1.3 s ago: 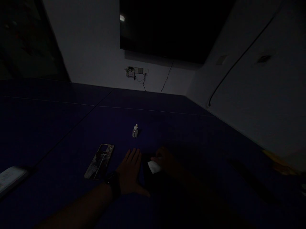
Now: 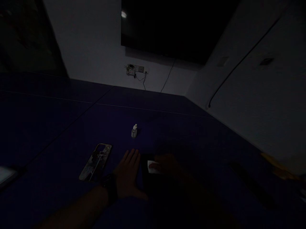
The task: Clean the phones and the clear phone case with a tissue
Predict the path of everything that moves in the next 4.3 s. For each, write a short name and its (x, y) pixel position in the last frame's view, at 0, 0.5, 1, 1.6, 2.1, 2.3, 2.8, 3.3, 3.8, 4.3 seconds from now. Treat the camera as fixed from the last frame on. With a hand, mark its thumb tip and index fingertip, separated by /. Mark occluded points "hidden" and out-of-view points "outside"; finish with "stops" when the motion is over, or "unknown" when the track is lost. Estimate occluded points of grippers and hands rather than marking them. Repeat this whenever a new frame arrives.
folded white tissue: (154, 167) (152, 155) (148, 160) (147, 157) (149, 160) (147, 154) (147, 160) (152, 156) (149, 153) (145, 156)
right hand: (150, 162)/(155, 161) (146, 154)/(153, 155) (144, 157)/(150, 157) (143, 155)/(149, 155) (145, 158)/(150, 156) (145, 154)/(150, 154) (144, 158)/(149, 156) (145, 156)/(151, 155) (145, 153)/(150, 154) (142, 156)/(148, 155)

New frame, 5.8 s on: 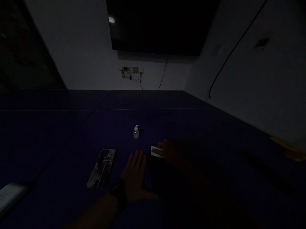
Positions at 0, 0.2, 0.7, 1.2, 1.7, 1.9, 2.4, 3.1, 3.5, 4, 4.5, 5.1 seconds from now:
folded white tissue: (157, 151) (152, 159) (156, 161) (156, 153) (152, 154) (155, 160) (156, 153) (163, 154) (162, 154) (158, 153) (156, 159) (162, 152)
right hand: (152, 153)/(156, 153) (150, 158)/(155, 156) (150, 161)/(156, 158) (150, 154)/(155, 154) (149, 154)/(154, 154) (149, 160)/(155, 157) (150, 153)/(155, 153) (159, 150)/(164, 153) (156, 155)/(161, 155) (154, 153)/(159, 154) (153, 158)/(160, 158) (156, 153)/(162, 154)

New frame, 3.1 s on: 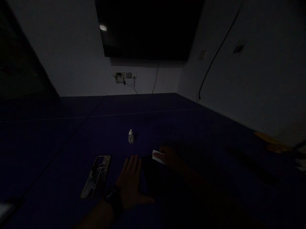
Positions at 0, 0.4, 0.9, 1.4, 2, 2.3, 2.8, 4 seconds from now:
folded white tissue: (158, 156) (157, 157) (153, 155) (152, 162) (157, 155) (155, 163) (156, 157) (158, 156)
right hand: (154, 153)/(159, 156) (152, 158)/(157, 158) (149, 156)/(155, 157) (149, 161)/(156, 160) (152, 156)/(157, 157) (150, 162)/(156, 160) (150, 158)/(156, 158) (151, 157)/(157, 157)

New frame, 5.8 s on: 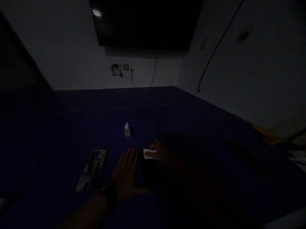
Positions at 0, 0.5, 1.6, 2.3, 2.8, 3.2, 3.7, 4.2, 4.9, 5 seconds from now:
folded white tissue: (150, 154) (155, 156) (156, 157) (155, 161) (156, 155) (157, 154) (152, 158) (153, 164) (152, 155) (148, 159)
right hand: (147, 153)/(152, 152) (151, 155)/(156, 157) (150, 158)/(157, 158) (150, 161)/(157, 159) (150, 157)/(156, 157) (151, 156)/(157, 157) (149, 158)/(155, 159) (151, 163)/(155, 161) (149, 154)/(153, 154) (146, 159)/(150, 157)

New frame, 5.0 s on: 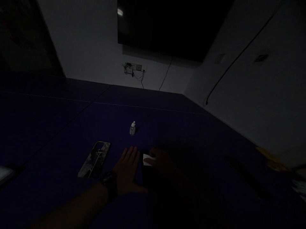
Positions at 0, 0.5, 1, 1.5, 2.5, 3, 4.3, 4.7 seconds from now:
folded white tissue: (149, 160) (147, 166) (149, 164) (154, 160) (154, 158) (152, 167) (152, 153) (152, 156)
right hand: (147, 160)/(151, 159) (144, 165)/(149, 163) (145, 164)/(149, 162) (151, 160)/(152, 157) (158, 166)/(149, 161) (157, 170)/(150, 168) (156, 159)/(149, 157) (156, 162)/(149, 161)

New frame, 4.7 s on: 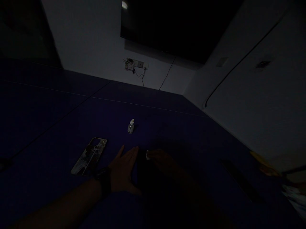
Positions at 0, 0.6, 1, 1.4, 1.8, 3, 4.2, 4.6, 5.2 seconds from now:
folded white tissue: (149, 155) (154, 168) (156, 181) (153, 187) (152, 187) (150, 185) (154, 183) (154, 182) (148, 173)
right hand: (153, 162)/(146, 161) (157, 172)/(151, 172) (157, 187)/(151, 187) (156, 189)/(150, 190) (157, 191)/(150, 189) (152, 187)/(148, 188) (157, 186)/(151, 188) (156, 186)/(150, 186) (155, 181)/(149, 180)

